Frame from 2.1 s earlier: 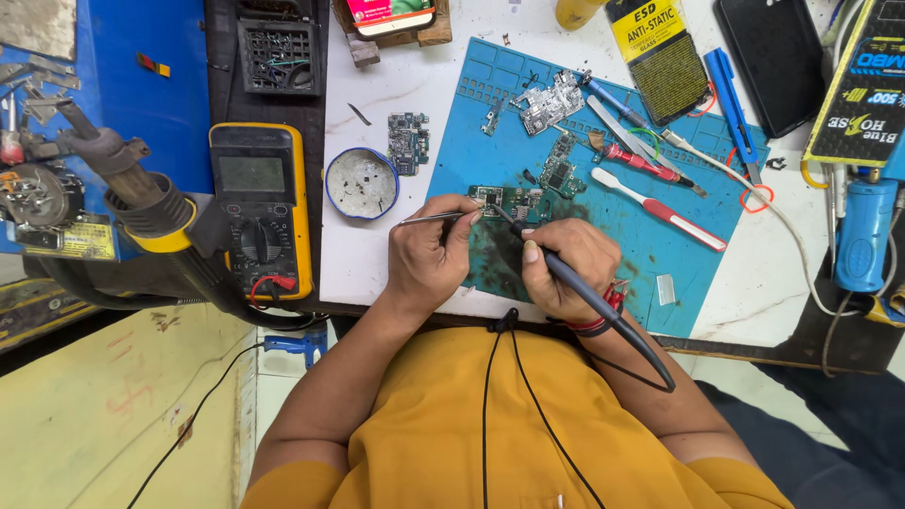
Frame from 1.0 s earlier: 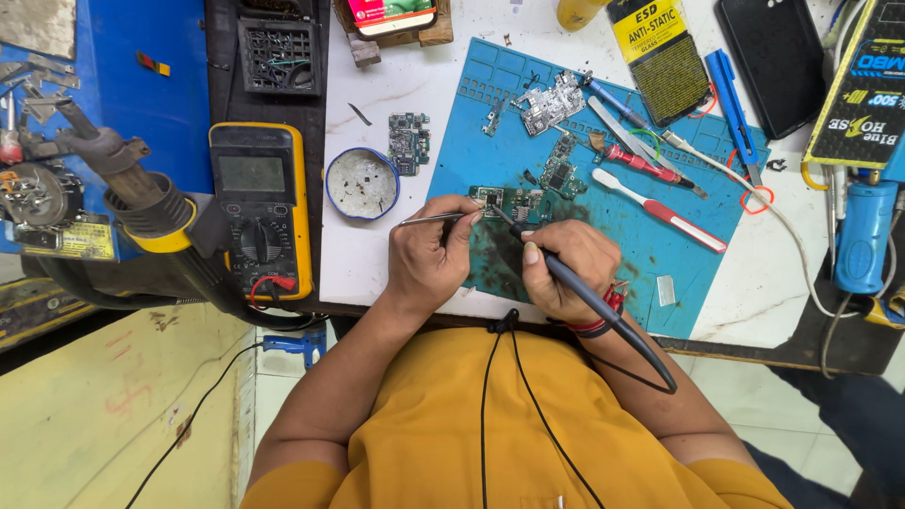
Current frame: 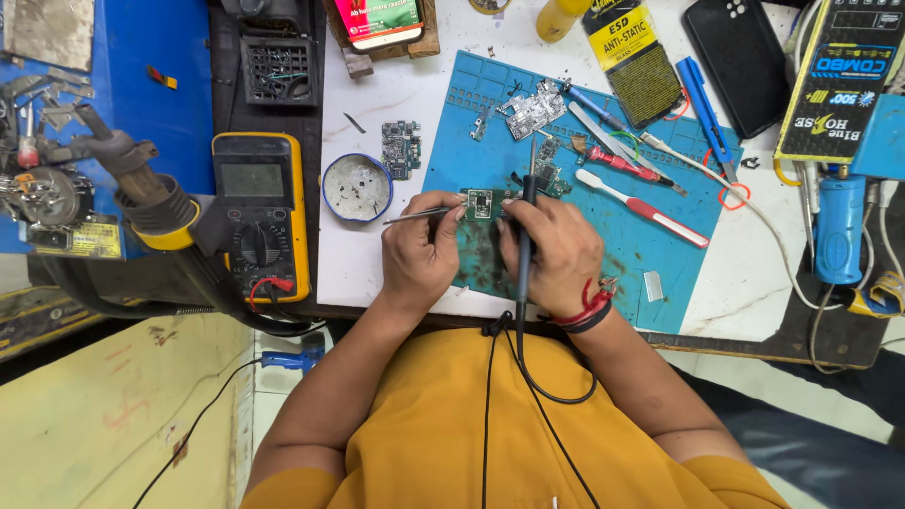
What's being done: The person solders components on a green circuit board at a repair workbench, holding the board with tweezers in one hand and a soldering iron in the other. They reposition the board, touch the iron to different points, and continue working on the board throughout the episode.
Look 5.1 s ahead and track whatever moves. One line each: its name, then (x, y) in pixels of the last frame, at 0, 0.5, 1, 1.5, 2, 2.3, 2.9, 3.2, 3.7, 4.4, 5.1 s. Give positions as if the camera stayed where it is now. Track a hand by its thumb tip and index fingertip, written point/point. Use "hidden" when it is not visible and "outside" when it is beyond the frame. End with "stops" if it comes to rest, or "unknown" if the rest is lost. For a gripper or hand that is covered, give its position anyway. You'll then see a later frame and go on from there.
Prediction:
soldering iron: (526, 240) (523, 237) (520, 236) (511, 240) (557, 257) (571, 283) stops
metal tweezers: (426, 213) (425, 212) (422, 214) (407, 214) (428, 217) (430, 218) (434, 218) stops
green circuit board: (498, 204) (496, 203) (497, 203) (486, 219) (493, 210) stops
left hand: (460, 205)/(455, 198) (464, 209)/(456, 206) (462, 207)/(453, 198) (448, 207)/(440, 198) (468, 217)/(462, 214) (463, 212)/(459, 208) (469, 217)/(461, 216) stops
right hand: (508, 226)/(512, 206) (507, 216)/(511, 196) (511, 213)/(508, 193) (504, 220)/(496, 203) (515, 230)/(532, 208) (530, 246)/(533, 244) (520, 246)/(523, 248) stops

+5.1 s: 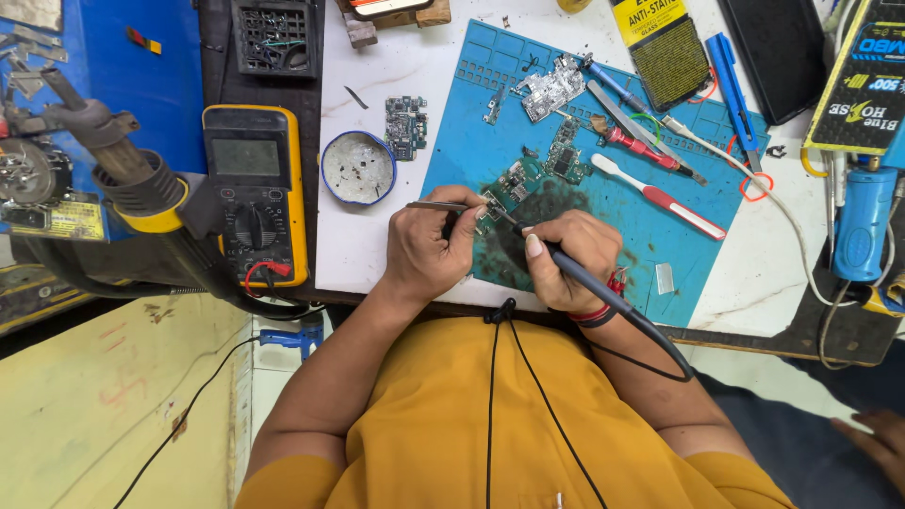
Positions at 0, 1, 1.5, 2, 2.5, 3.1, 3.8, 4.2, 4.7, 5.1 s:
soldering iron: (580, 274) (577, 275) (592, 258) (601, 227) (603, 252) (584, 264) (566, 277) (561, 273) (564, 278) (691, 237)
metal tweezers: (444, 206) (444, 206) (443, 206) (449, 221) (444, 235) (406, 210) (426, 187) stops
green circuit board: (506, 192) (506, 193) (507, 197) (516, 212) (521, 230) (520, 228) (505, 195) (505, 191) (504, 196) (505, 204)
red and white toothbrush: (659, 197) (659, 197) (659, 197) (679, 263) (664, 289) (638, 218) stops
left hand: (480, 204)/(476, 201) (479, 204)/(475, 201) (481, 206)/(474, 203) (486, 228)/(479, 225) (486, 245)/(479, 243) (462, 213)/(452, 202) (466, 187)/(460, 184) (468, 186)/(461, 185) (467, 193)/(461, 192) (469, 197)/(463, 195)
right hand: (533, 235)/(536, 235) (532, 236)/(534, 237) (560, 213)/(559, 199) (595, 198)/(597, 173) (596, 212)/(605, 192) (547, 237)/(587, 196) (525, 239)/(531, 235) (519, 235)/(526, 232) (519, 240)/(526, 238) (694, 223)/(664, 203)

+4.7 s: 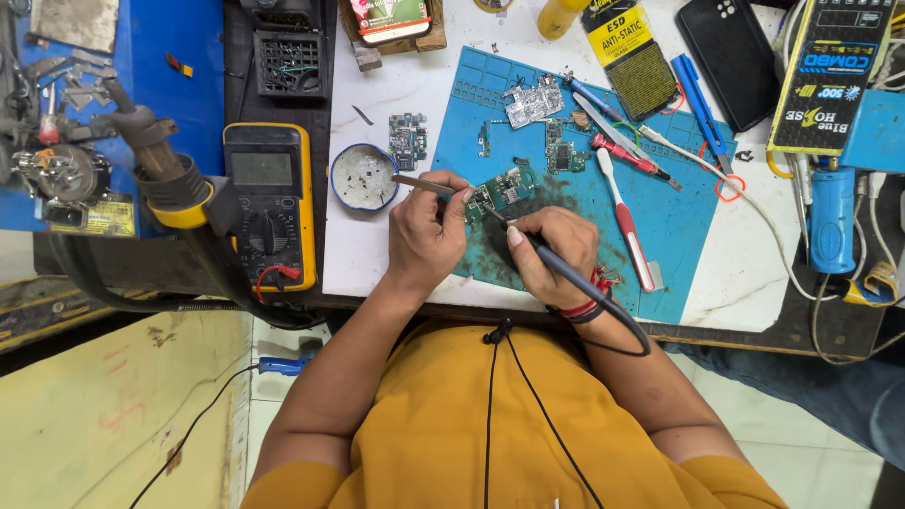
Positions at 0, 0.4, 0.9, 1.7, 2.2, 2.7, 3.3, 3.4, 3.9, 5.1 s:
soldering iron: (557, 263) (668, 218) (581, 260) (573, 250) (572, 249) (572, 249) (571, 251) (571, 250) (570, 252) (578, 253)
right hand: (514, 230)/(520, 229) (668, 203)/(642, 190) (528, 220)/(533, 224) (520, 214)/(526, 216) (520, 214)/(525, 216) (520, 213)/(525, 216) (518, 214)/(525, 217) (518, 214)/(525, 216) (518, 215)/(524, 216) (525, 215)/(532, 218)

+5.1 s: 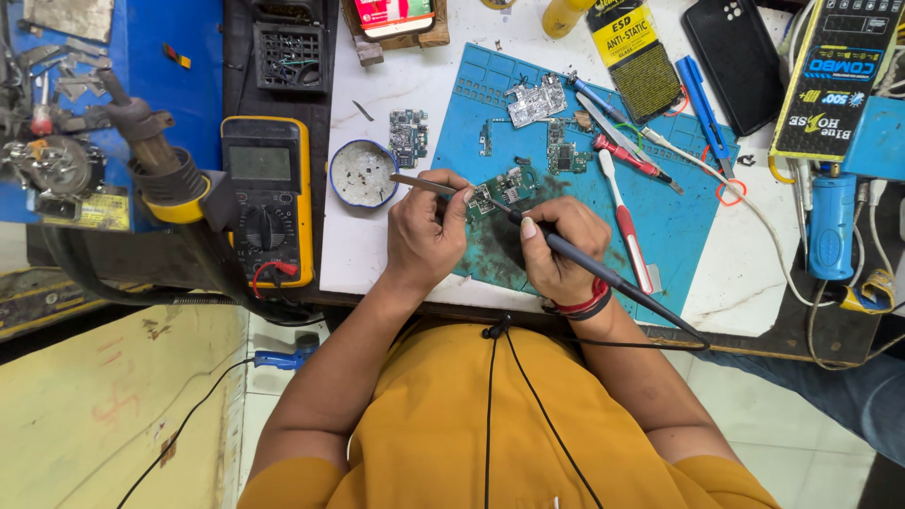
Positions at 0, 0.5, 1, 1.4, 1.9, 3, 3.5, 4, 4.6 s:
metal tweezers: (430, 185) (324, 219) (330, 206) (317, 212) (426, 206) (435, 198) stops
left hand: (467, 189)/(460, 186) (366, 191)/(354, 178) (367, 182)/(362, 174) (356, 187)/(352, 180) (463, 197)/(461, 192) stops

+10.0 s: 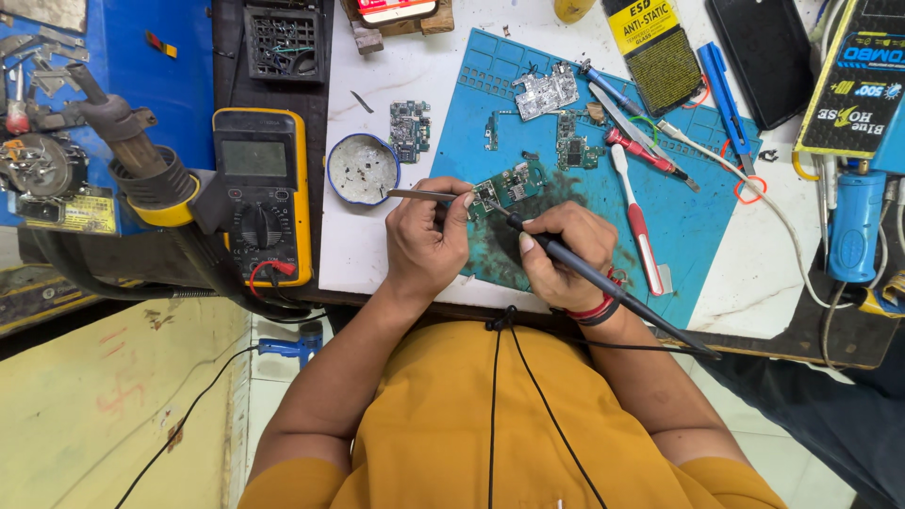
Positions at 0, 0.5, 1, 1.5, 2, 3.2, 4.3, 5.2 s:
soldering iron: (578, 264) (583, 266) (592, 270) (619, 278) (605, 271) (600, 251) (575, 263) (571, 260)
metal tweezers: (430, 195) (430, 195) (432, 195) (435, 203) outside hidden (434, 211) (431, 209)
left hand: (469, 193)/(464, 188) (470, 193)/(464, 188) (471, 193)/(469, 188) (476, 206)/(473, 202) outside (468, 251)/(472, 215) (472, 194)/(475, 188) (469, 192)/(471, 188)
right hand: (526, 235)/(536, 228) (529, 238)/(539, 231) (539, 238)/(547, 233) (578, 227)/(580, 205) (578, 231)/(584, 202) (564, 218)/(572, 201) (532, 225)/(537, 221) (529, 222)/(533, 218)

